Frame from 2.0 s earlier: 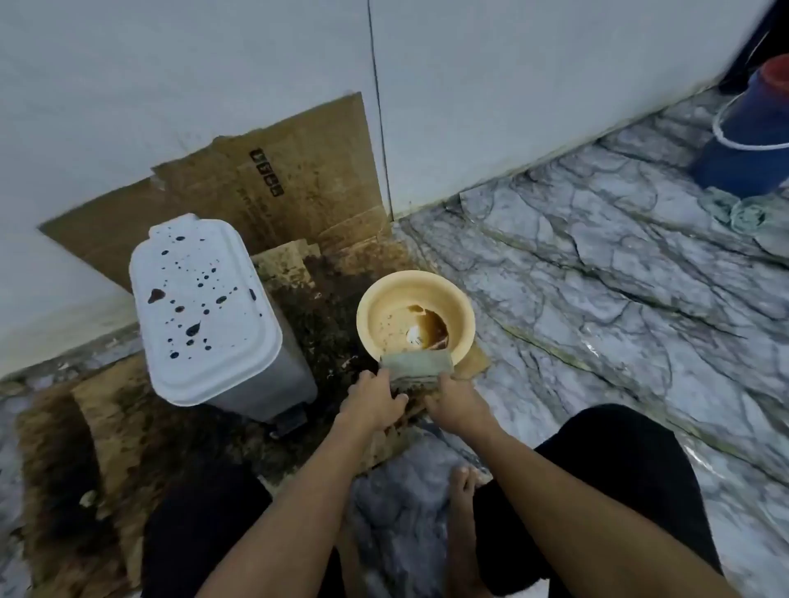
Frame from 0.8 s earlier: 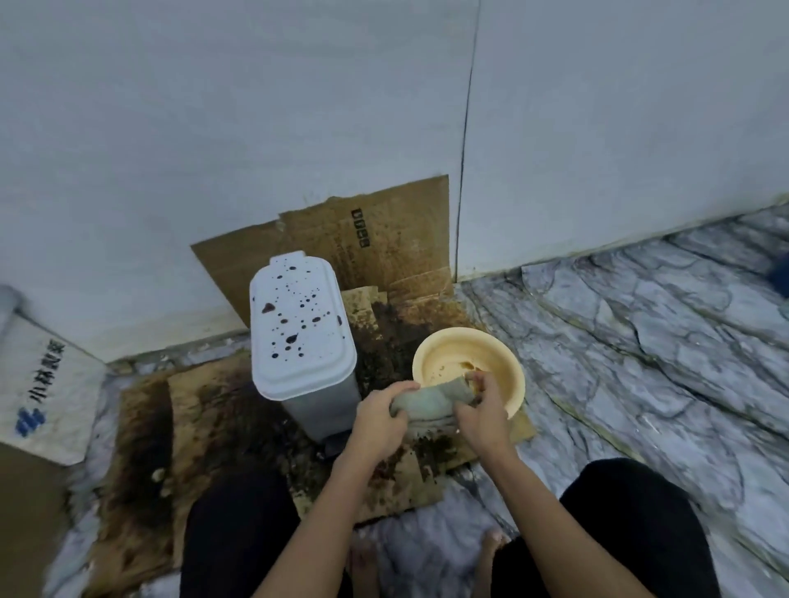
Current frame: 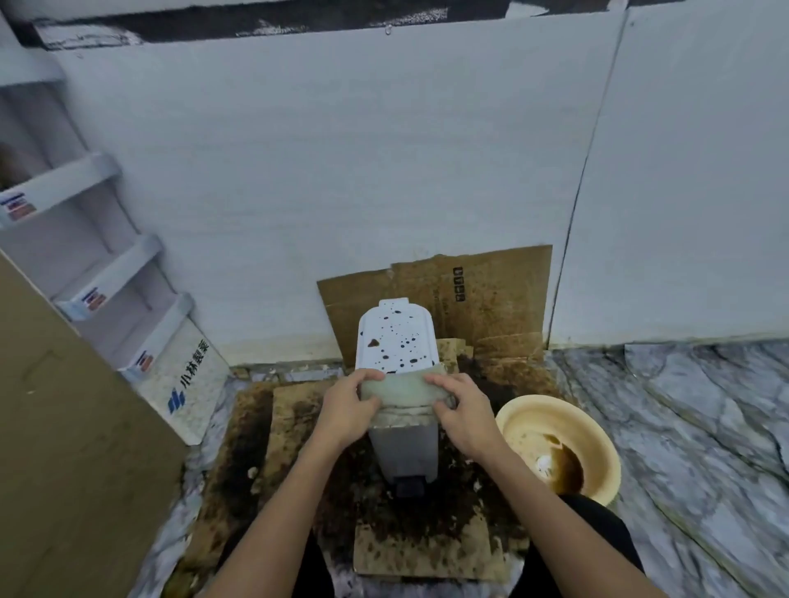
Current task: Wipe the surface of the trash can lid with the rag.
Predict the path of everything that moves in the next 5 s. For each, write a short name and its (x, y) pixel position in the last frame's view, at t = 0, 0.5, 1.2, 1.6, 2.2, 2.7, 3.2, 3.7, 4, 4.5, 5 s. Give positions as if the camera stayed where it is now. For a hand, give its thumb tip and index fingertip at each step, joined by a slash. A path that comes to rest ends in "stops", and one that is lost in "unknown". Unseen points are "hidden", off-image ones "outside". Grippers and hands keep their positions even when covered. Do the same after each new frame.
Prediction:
gray-green rag: (403, 393) (385, 378) (373, 349) (373, 320) (402, 302) (430, 326) (429, 322) (438, 344) (440, 373) (435, 345) (439, 348)
left hand: (376, 396)/(385, 378) (380, 392)/(357, 359) (404, 394)/(359, 351) (401, 392)/(358, 355) (405, 390)/(375, 352) (418, 376)/(386, 343) (429, 380)/(408, 346) stops
right hand: (436, 401)/(425, 379) (410, 378)/(407, 363) (384, 353)/(372, 337) (385, 322)/(378, 308) (415, 306)/(414, 297) (443, 330)/(440, 326) (436, 332)/(436, 320) (437, 348)/(441, 340) (440, 377)/(445, 366) (436, 353)/(440, 342) (437, 349)/(441, 339)

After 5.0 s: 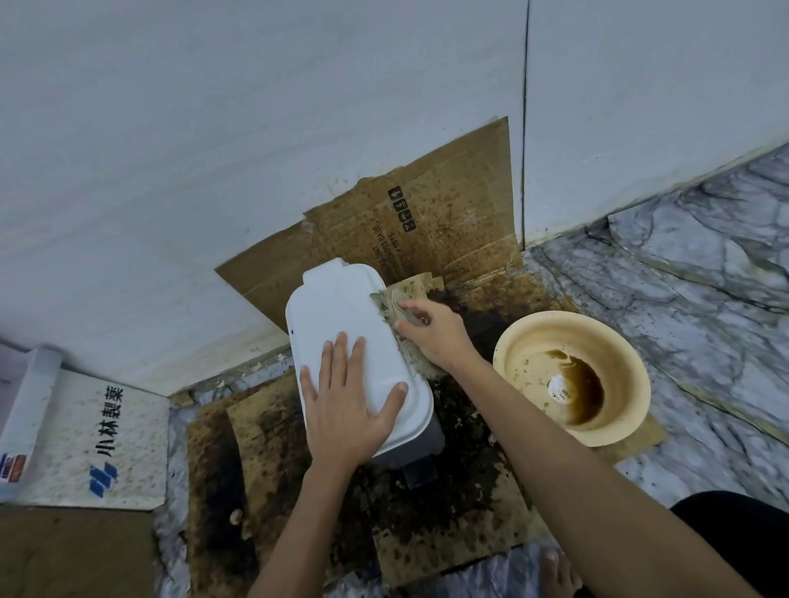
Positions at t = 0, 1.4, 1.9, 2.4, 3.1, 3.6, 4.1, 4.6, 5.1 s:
gray-green rag: (401, 318) (308, 364) (343, 366) (308, 352) (279, 347) (276, 318) (285, 365) (277, 318) (287, 407)
left hand: (398, 381)/(358, 335) (296, 402)/(275, 374) (314, 364)/(305, 339) (334, 374)/(309, 333) (283, 359)/(280, 335) (279, 330)/(280, 307) (288, 386)/(292, 359) (286, 322)/(282, 306) (308, 442)/(296, 407)
right hand: (398, 322)/(399, 304) (331, 381)/(319, 351) (366, 358)/(366, 332) (373, 322)/(377, 299) (373, 323)/(370, 299) (372, 320)/(378, 295) (374, 321)/(376, 297) (380, 317)/(379, 297) (377, 297)/(362, 309)

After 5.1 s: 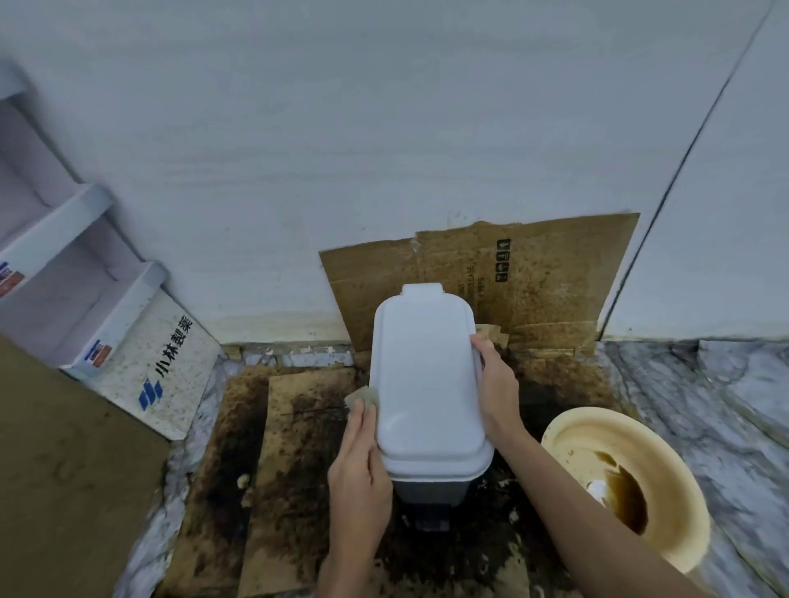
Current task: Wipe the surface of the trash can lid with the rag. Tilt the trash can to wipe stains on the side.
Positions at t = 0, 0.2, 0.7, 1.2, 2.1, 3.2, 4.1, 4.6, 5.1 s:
gray-green rag: (361, 401) (386, 411) (457, 394) (453, 400) (442, 427) (395, 337) (414, 382) (401, 396) (416, 371)
gray pedal trash can with white lid: (428, 396) (428, 396) (428, 396) (428, 396) (406, 399) (374, 408) stops
left hand: (369, 442)/(368, 404) (394, 461)/(399, 414) (455, 372)/(470, 344) (394, 399)/(391, 374) (423, 353)/(402, 315) (370, 375)/(362, 321) (367, 376)/(360, 323) (364, 377)/(354, 324) (360, 381)/(354, 325)
right hand: (481, 335)/(458, 340) (476, 338)/(458, 362) (526, 376)/(514, 362) (445, 414)/(456, 377) (435, 415)/(450, 392) (395, 348)/(409, 326) (416, 394)/(421, 371) (404, 410)/(407, 384) (417, 383)/(423, 363)

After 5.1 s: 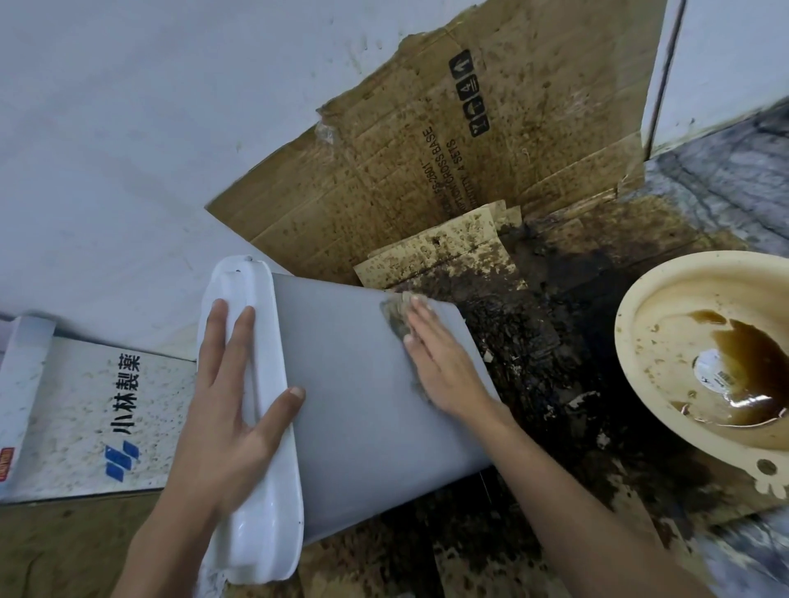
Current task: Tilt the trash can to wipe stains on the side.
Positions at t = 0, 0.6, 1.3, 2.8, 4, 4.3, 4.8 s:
gray-green rag: (401, 317) (427, 327) (438, 389) (485, 403) (447, 321) (459, 354) (496, 370)
gray pedal trash can with white lid: (348, 407) (345, 405) (337, 417) (346, 432) (364, 523) (363, 572) (382, 548)
left hand: (297, 391)/(253, 305) (306, 387)/(261, 300) (281, 393)/(244, 320) (288, 417)/(236, 350) outside/(243, 564) (215, 555)/(133, 409) (324, 362)/(270, 287)
right hand: (408, 334)/(407, 301) (436, 345)/(434, 317) (448, 416)/(447, 385) (495, 424)/(498, 396) (469, 322)/(456, 301) (486, 361)/(470, 338) (521, 385)/(504, 358)

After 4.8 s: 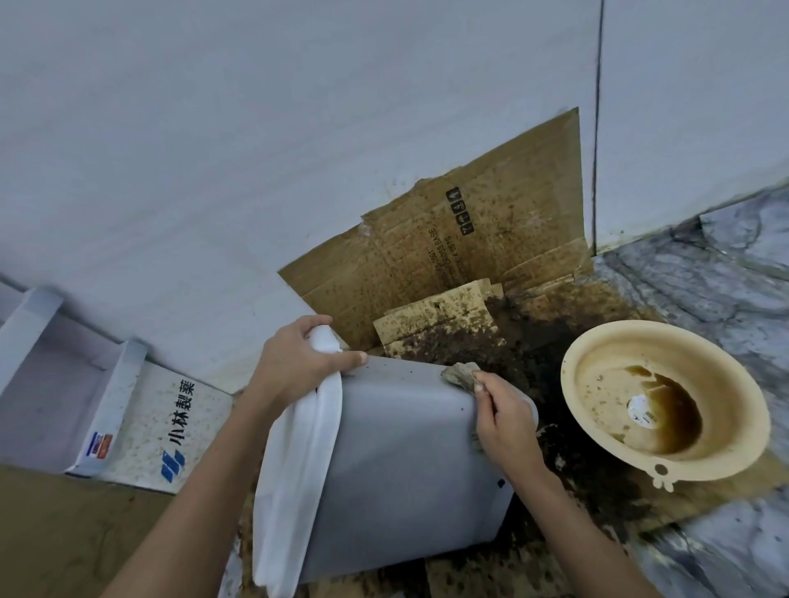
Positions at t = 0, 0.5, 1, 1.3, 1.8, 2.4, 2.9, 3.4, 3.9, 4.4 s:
gray-green rag: (465, 380) (453, 353) (396, 369) (408, 322) (446, 325) (480, 318) (483, 329) (413, 367) (395, 366) (432, 376)
gray pedal trash can with white lid: (388, 462) (405, 388) (408, 385) (406, 383) (405, 389) (399, 387) (391, 385) (398, 384) (395, 381) (383, 390)
left hand: (365, 352)/(335, 316) (387, 373)/(345, 299) (377, 347)/(353, 312) (382, 349)/(353, 313) (367, 361)/(341, 325) (352, 370)/(328, 335) (336, 370)/(315, 339) (349, 369)/(310, 329) (367, 369)/(321, 322) (388, 392)/(315, 316)
right hand: (479, 388)/(471, 373) (468, 363)/(462, 346) (403, 399)/(395, 360) (401, 345)/(407, 313) (450, 334)/(453, 310) (481, 320)/(482, 302) (485, 338)/(486, 317) (418, 393)/(413, 359) (406, 390)/(390, 362) (431, 336)/(418, 326)

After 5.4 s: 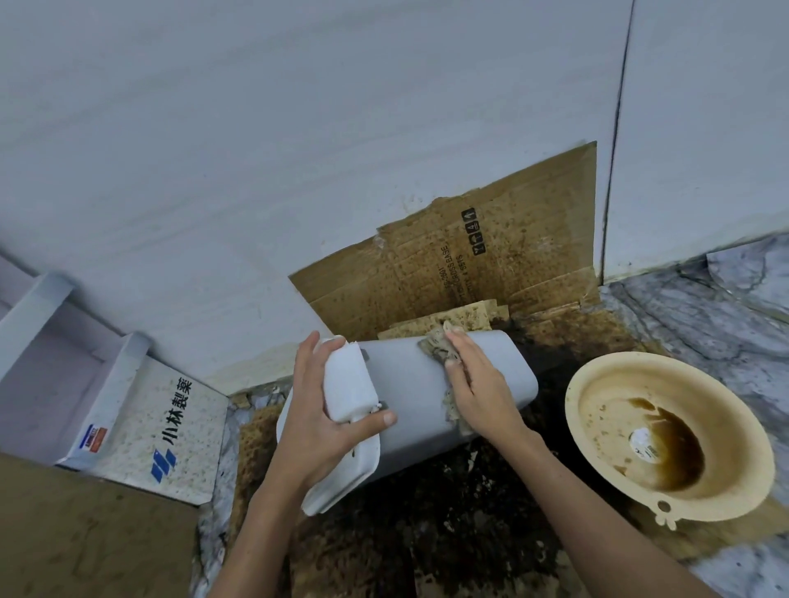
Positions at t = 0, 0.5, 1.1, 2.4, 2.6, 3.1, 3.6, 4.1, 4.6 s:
gray-green rag: (444, 358) (448, 390) (449, 459) (400, 405) (423, 436) (428, 453) (438, 447) (479, 452) (473, 455)
gray pedal trash can with white lid: (407, 407) (425, 434) (406, 483) (428, 430) (429, 430) (420, 429) (420, 436) stops
left hand: (393, 415)/(346, 337) (370, 440)/(360, 389) (335, 428)/(307, 421) (400, 418)/(351, 371) (394, 414)/(350, 366) (381, 418)/(340, 367) (374, 421)/(336, 371) stops
right hand: (452, 360)/(444, 334) (454, 388)/(453, 357) (458, 459)/(456, 432) (407, 404)/(408, 376) (428, 454)/(432, 416) (434, 470)/(430, 433) (442, 466)/(440, 428) (481, 460)/(483, 428) (477, 469)/(478, 439)

